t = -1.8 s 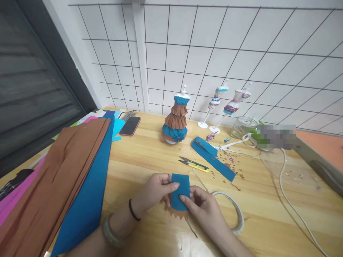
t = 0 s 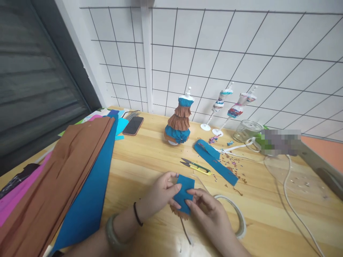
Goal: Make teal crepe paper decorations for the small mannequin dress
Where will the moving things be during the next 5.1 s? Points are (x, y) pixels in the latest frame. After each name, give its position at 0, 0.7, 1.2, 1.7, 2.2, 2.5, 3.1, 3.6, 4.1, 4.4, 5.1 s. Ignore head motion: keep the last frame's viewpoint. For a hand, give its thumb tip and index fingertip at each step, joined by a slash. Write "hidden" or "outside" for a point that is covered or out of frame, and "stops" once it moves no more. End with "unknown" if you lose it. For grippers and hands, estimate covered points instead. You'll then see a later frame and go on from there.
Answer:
small teal crepe paper piece: (184, 193) (186, 191) (185, 194) (185, 197) (194, 187) (184, 195) (186, 198) (180, 200) (184, 201) stops
brown zigzag paper piece with teal band: (180, 213) (183, 208) (181, 205) (181, 207) (184, 192) (186, 183) (186, 185) (178, 183) (180, 186) (181, 187) (182, 190)
left hand: (184, 185)/(180, 179) (181, 198)/(184, 176) (182, 194)/(186, 191) (181, 194)/(186, 192) (183, 183)/(179, 192) (186, 189)/(191, 189) (184, 182)/(191, 186) (186, 192)/(183, 179) (186, 191)/(188, 186) (188, 192)/(190, 188) (188, 200)/(193, 190)
right hand: (188, 200)/(186, 194) (192, 198)/(187, 187) (191, 201)/(183, 192) (189, 200)/(182, 195) (205, 203)/(195, 190) (199, 209)/(186, 200) (198, 202)/(193, 202) (192, 214)/(183, 207) (192, 200)/(187, 199) stops

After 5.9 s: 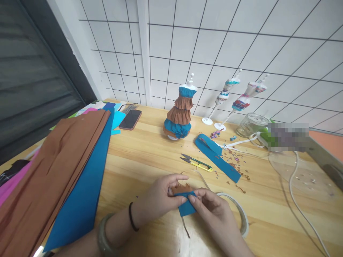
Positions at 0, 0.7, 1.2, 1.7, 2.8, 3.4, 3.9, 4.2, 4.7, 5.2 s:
small teal crepe paper piece: (186, 204) (189, 199) (185, 200) (187, 203) (181, 181) (179, 180) (175, 173) (172, 171) (173, 174) (175, 177)
brown zigzag paper piece with teal band: (183, 189) (186, 185) (180, 186) (182, 187) (175, 171) (173, 169) (169, 163) (167, 161) (170, 162) (172, 164)
yellow and black thread snips: (197, 163) (197, 163) (197, 163) (197, 163) (197, 163) (197, 163) (197, 163) (193, 161) (204, 164) (198, 169)
left hand: (187, 201)/(188, 179) (190, 205)/(190, 180) (185, 199)/(188, 179) (187, 195)/(188, 179) (184, 181)/(184, 172) (182, 178)/(183, 170) (179, 172)/(177, 164) (176, 172)/(175, 163) (177, 172)/(178, 165) (178, 177)/(182, 170)
right hand: (190, 197)/(189, 198) (194, 191)/(191, 198) (190, 196)/(185, 195) (189, 197)/(185, 197) (231, 181)/(232, 183) (222, 186)/(216, 178) (224, 200)/(218, 195) (196, 168)/(193, 163) (217, 176)/(209, 165) (213, 179)/(201, 171)

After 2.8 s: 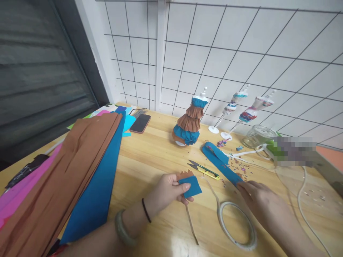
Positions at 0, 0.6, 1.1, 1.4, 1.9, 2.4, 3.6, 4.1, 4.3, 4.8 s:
small teal crepe paper piece: (191, 186) (189, 185) (184, 178) (181, 176) (183, 179) (186, 181) (177, 172) (190, 200) (189, 195) (189, 192)
brown zigzag paper piece with teal band: (185, 176) (183, 174) (179, 168) (176, 166) (181, 167) (184, 169) (174, 161) (191, 189) (189, 182) (189, 179)
yellow and black thread snips: (204, 170) (204, 170) (204, 170) (200, 168) (212, 171) (207, 176) hidden hidden hidden (244, 207)
white double-sided tape roll: (237, 225) (237, 225) (237, 225) (237, 225) (235, 220) (236, 222) hidden hidden hidden (293, 228)
left hand: (195, 186)/(193, 178) (192, 183)/(192, 176) (189, 177)/(187, 170) (186, 177)/(183, 168) (188, 177)/(188, 171) (190, 181)/(193, 175) (180, 170)/(180, 164) (194, 200)/(196, 199) (193, 195)/(190, 198) (194, 191)/(191, 192)
right hand: (239, 191)/(239, 193) (230, 194)/(224, 186) (233, 209)/(226, 204) (204, 175)/(201, 170) (225, 184)/(217, 172) (222, 187)/(209, 178) unknown

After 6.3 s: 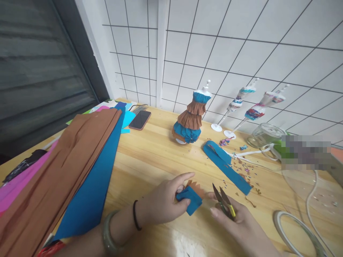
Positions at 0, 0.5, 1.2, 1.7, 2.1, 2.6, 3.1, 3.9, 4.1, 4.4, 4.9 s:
small teal crepe paper piece: (191, 200) (196, 197) (200, 200) (203, 203) (200, 203) (202, 207) (200, 199) stops
brown zigzag paper piece with teal band: (197, 188) (206, 190) (209, 190) (209, 189) (208, 192) (208, 192) (206, 189) stops
yellow and black thread snips: (225, 203) (226, 201) (231, 199) (230, 198) (225, 200) (226, 199) (222, 201) (227, 203) stops
left hand: (187, 202)/(194, 174) (198, 203)/(196, 186) (194, 205)/(200, 188) (198, 204)/(196, 207) (195, 202)/(191, 206) (198, 214)/(195, 217) (195, 202)/(187, 207) (193, 199)/(190, 205) (193, 201)/(189, 206) (193, 200)/(193, 184) (197, 200)/(198, 193)
right hand: (208, 209)/(203, 199) (203, 204)/(208, 215) (212, 196)/(213, 211) (212, 195)/(211, 209) (211, 199)/(203, 204) (210, 199)/(214, 217) (201, 210)/(207, 213) (204, 205)/(209, 214) (204, 204)/(209, 214) (204, 203)/(211, 218) (203, 204)/(209, 215)

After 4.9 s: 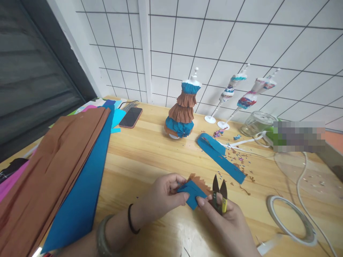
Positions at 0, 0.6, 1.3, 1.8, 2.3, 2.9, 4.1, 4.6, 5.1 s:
small teal crepe paper piece: (192, 193) (183, 181) (186, 188) (187, 189) (188, 190) (190, 195) (191, 198) (192, 199) (191, 201)
brown zigzag paper piece with teal band: (200, 183) (188, 170) (194, 179) (195, 179) (194, 179) (197, 183) (201, 188) stops
yellow and black thread snips: (220, 196) (208, 194) (201, 199) (202, 199) (202, 199) (201, 202) stops
left hand: (191, 196)/(192, 188) (183, 179)/(183, 180) (187, 186)/(189, 186) (188, 187)/(191, 188) (188, 188)/(193, 188) (190, 194)/(191, 185) (191, 196)/(191, 184) (193, 197)/(195, 188) (196, 199)/(201, 193)
right hand: (198, 199)/(204, 209) (209, 191)/(198, 188) (203, 197)/(199, 215) (203, 196)/(201, 217) (203, 197)/(206, 218) (203, 198)/(205, 219) (202, 199)/(200, 219) (201, 197)/(190, 213) (200, 199)/(194, 218)

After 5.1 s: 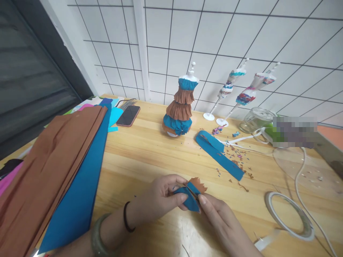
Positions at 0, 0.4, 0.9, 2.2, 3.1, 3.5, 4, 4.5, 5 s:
small teal crepe paper piece: (189, 199) (188, 198) (187, 198) (169, 171) (189, 211) (188, 214) (188, 195) (181, 190) (185, 196)
brown zigzag paper piece with teal band: (197, 186) (182, 179) (182, 179) (248, 182) (271, 158) stops
yellow and black thread snips: (198, 200) (217, 184) (215, 204) (267, 167) (204, 195) (205, 194) (217, 190) (202, 196) (198, 197)
left hand: (193, 197)/(199, 191) (189, 195)/(189, 194) (189, 201)/(191, 199) (172, 167)/(170, 168) (187, 209)/(194, 181) (187, 213)/(194, 181) (191, 197)/(192, 196) (186, 186)/(187, 188) (188, 193)/(191, 201)
right hand: (197, 197)/(192, 216) (211, 189)/(201, 188) (198, 201)/(198, 212) (261, 167)/(254, 161) (189, 198)/(190, 206) (190, 201)/(189, 191) (196, 192)/(197, 191) (203, 195)/(198, 208) (200, 196)/(204, 214)

